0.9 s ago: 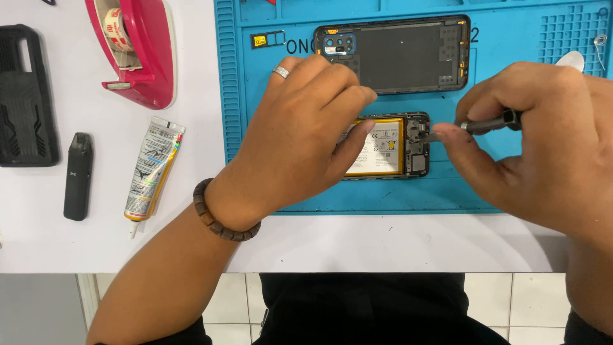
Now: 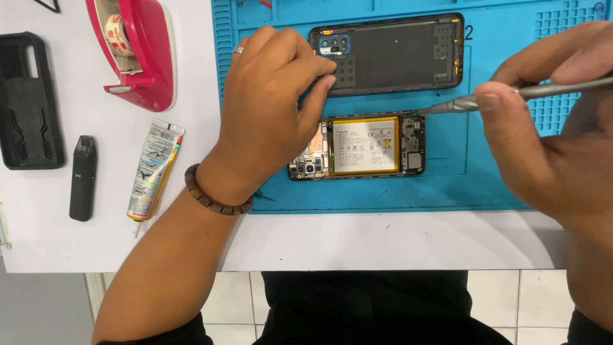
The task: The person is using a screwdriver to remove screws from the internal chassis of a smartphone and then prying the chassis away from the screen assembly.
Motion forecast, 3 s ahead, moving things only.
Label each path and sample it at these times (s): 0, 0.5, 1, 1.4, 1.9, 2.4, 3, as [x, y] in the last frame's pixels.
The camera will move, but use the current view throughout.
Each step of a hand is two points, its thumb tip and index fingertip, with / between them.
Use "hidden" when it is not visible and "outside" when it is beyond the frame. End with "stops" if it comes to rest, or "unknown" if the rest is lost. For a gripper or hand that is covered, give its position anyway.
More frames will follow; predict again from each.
gray precision screwdriver: [522, 95] [484, 120] [453, 144] [449, 150] hidden hidden [440, 167]
left hand: [329, 75]/[330, 71] [379, 141]/[369, 109] [378, 163]/[375, 118] [376, 166]/[375, 120] [368, 180]/[374, 121] [364, 176]/[381, 115] [369, 173]/[383, 107]
right hand: [489, 82]/[550, 73] [451, 118]/[484, 116] [432, 142]/[463, 120] [416, 158]/[456, 140] [428, 178]/[443, 185] [438, 170]/[442, 176] [408, 195]/[453, 157]

